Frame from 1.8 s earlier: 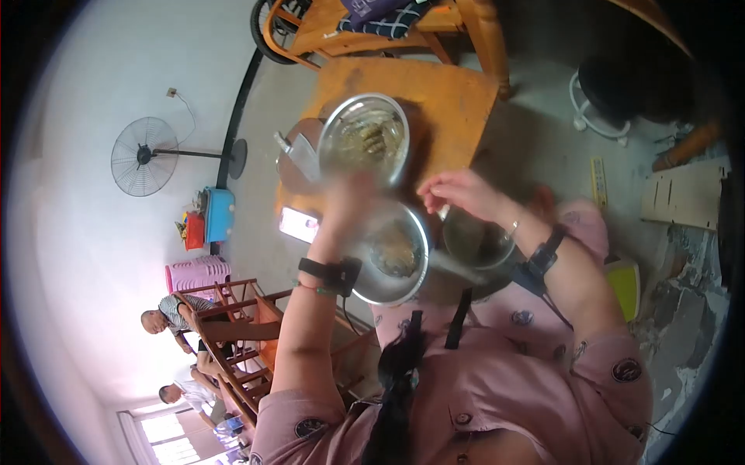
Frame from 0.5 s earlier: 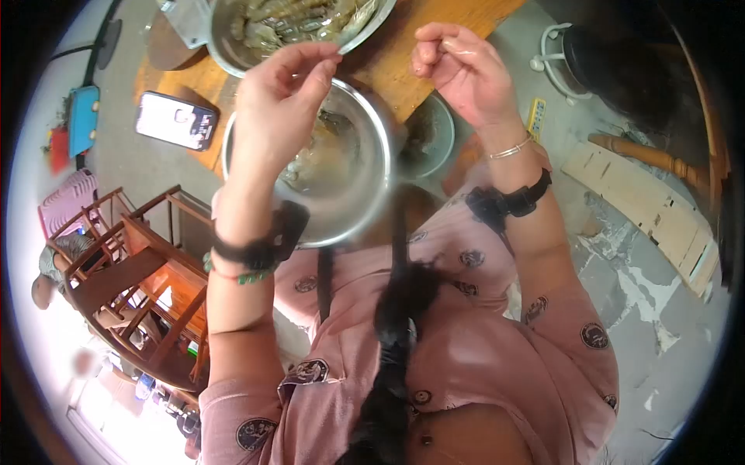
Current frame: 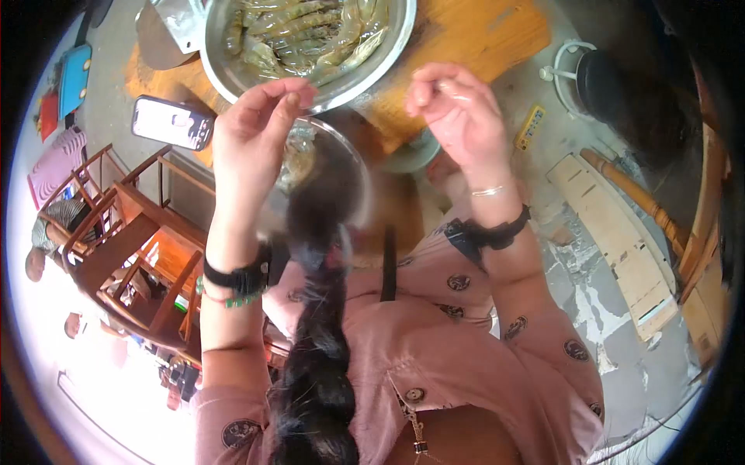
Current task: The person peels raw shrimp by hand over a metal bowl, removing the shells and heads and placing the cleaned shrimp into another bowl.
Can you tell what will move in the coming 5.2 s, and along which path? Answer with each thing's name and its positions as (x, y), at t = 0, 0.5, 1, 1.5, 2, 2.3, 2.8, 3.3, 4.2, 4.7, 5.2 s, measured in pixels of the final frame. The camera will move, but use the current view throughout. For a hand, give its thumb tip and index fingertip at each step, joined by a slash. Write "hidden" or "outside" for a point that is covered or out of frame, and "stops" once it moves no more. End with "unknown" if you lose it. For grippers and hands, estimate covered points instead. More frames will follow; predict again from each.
left hand: (295, 93)/(303, 81) (260, 126)/(265, 106) (231, 152)/(242, 135) (298, 213)/(306, 188) (289, 207)/(298, 177) (231, 150)/(244, 126) (172, 170)/(186, 160) (155, 180)/(167, 170) (198, 140)/(211, 132) (166, 163)/(178, 148) (204, 119)/(217, 103)
right hand: (460, 86)/(423, 74) (544, 114)/(508, 103) (588, 300)/(532, 289) outside outside outside (125, 223)/(125, 128) (45, 239)/(58, 162) unknown

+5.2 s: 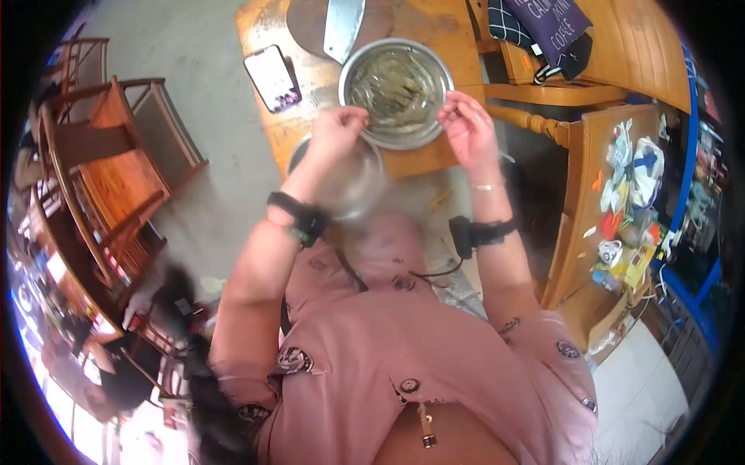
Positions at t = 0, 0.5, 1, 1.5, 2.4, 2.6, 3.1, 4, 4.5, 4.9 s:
pale green waste bowl: (378, 190) (378, 190) hidden hidden hidden hidden hidden (366, 165) (372, 200) (372, 200)
left hand: (359, 118)/(364, 115) (367, 140)/(369, 133) (346, 133)/(351, 126) (309, 139)/(312, 130) (304, 148)/(301, 138) (310, 156)/(303, 143) (325, 174)/(313, 154) (352, 219)/(347, 201) (298, 192)/(295, 176) (297, 152)/(290, 137)
right hand: (465, 102)/(451, 92) (458, 139)/(444, 135) (451, 143)/(443, 144) (431, 173)/(426, 178) (395, 213)/(393, 213) (394, 212)/(392, 212) (393, 208)/(390, 208) (393, 188)/(389, 188) (410, 221)/(396, 215) (426, 163)/(417, 148)

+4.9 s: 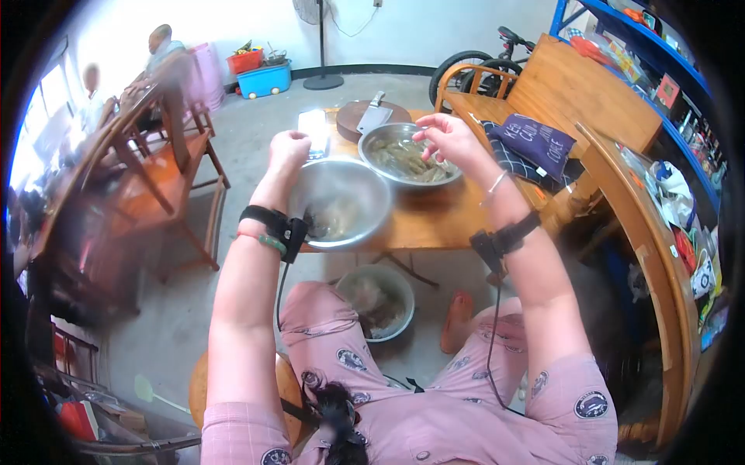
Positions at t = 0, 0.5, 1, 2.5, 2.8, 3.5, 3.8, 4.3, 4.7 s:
steel bowl of peeled shrimp: (335, 203) (340, 201) (343, 206) (397, 219) stops
steel bowl of unpeeled shrimp: (410, 155) (408, 151) (413, 154) (445, 151) stops
raw grey shrimp: hidden hidden hidden hidden hidden hidden hidden (444, 149) (408, 148)
left hand: (306, 140)/(307, 135) (329, 146)/(323, 141) (327, 168)/(326, 162) (403, 127)/(388, 122) (431, 109)/(434, 111) (365, 128)/(376, 124) (373, 136)/(383, 131) (382, 141)/(390, 137) (386, 143)/(388, 139)
right hand: (427, 127)/(417, 124) (415, 177)/(413, 160) (431, 182)/(430, 179) (504, 143)/(497, 136) (472, 133)/(468, 132) (459, 153)/(447, 151) (460, 158)/(455, 155) (460, 144)/(464, 143) (422, 142)/(423, 145)

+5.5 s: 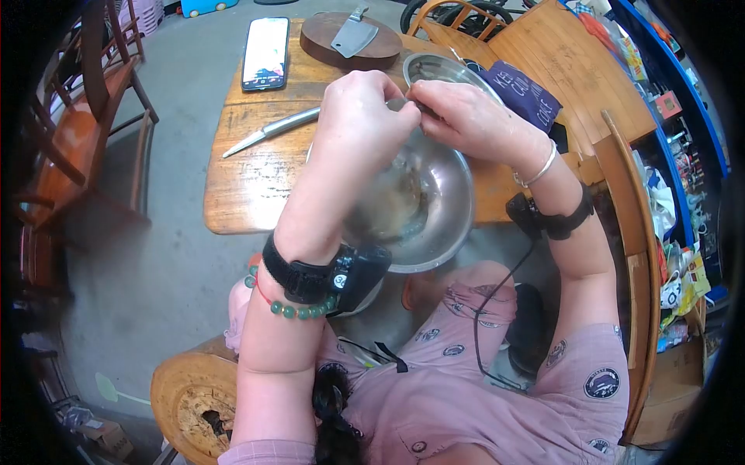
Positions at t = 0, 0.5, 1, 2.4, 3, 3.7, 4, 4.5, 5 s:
raw grey shrimp: (411, 107) (420, 119) (417, 131) (424, 175) (441, 162) (450, 133) (448, 132) (388, 134) (411, 126)
left hand: (403, 100)/(388, 99) (414, 106)/(404, 108) (423, 105)/(419, 117) (470, 136)/(455, 148) (450, 142)/(449, 155) (447, 122)/(444, 123) (444, 118)/(438, 114) (401, 120)/(388, 115) (418, 129)/(415, 113)
right hand: (421, 117)/(423, 105) (415, 121)/(422, 110) (422, 128)/(433, 114) (457, 171)/(458, 146) (453, 166)/(468, 157) (454, 135)/(457, 159) (454, 120)/(465, 150) (446, 152)/(444, 158) (479, 273)/(470, 259)

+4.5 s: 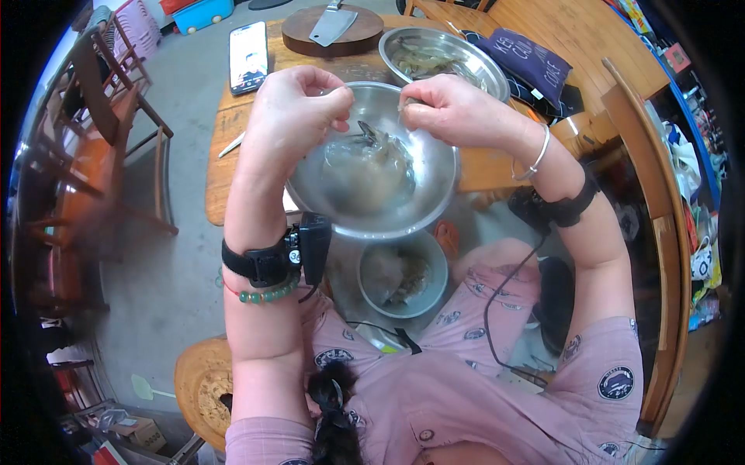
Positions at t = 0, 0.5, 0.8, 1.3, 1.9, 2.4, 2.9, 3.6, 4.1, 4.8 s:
raw grey shrimp: (345, 107) (370, 96) (368, 84) (351, 62) (331, 67) (350, 79) (356, 84) (363, 87) (388, 75) (372, 80)
left hand: (352, 91)/(343, 89) (375, 96)/(374, 82) (371, 84)/(365, 68) (350, 39)/(358, 43) (334, 59)/(330, 50) (349, 72)/(344, 71) (349, 77)/(345, 74) (357, 71)/(352, 71) (378, 62)/(375, 59) (356, 73)/(360, 61)
right hand: (406, 113)/(412, 121) (467, 240)/(458, 226) (436, 249)/(443, 236) (418, 126)/(423, 137) (344, 68)/(346, 57) (358, 93)/(372, 77) (366, 79)/(365, 74) (367, 83)/(371, 77) (390, 75)/(402, 71) (372, 84)/(380, 81)

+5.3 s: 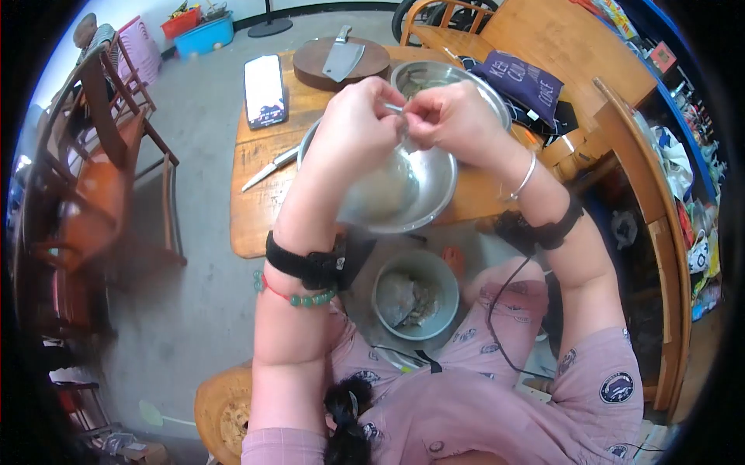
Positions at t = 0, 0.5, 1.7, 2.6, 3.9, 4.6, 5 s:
left hand: (389, 116)/(393, 103) (389, 116)/(388, 97) (393, 113)/(383, 103) (401, 118)/(391, 111) (392, 119)/(380, 113) (390, 115)/(381, 109) (391, 114)/(382, 107)
right hand: (409, 117)/(412, 124) (404, 131)/(404, 119) (404, 114)/(400, 108) (408, 121)/(400, 109) (406, 128)/(390, 109) (411, 121)/(391, 104) (411, 122)/(391, 102)

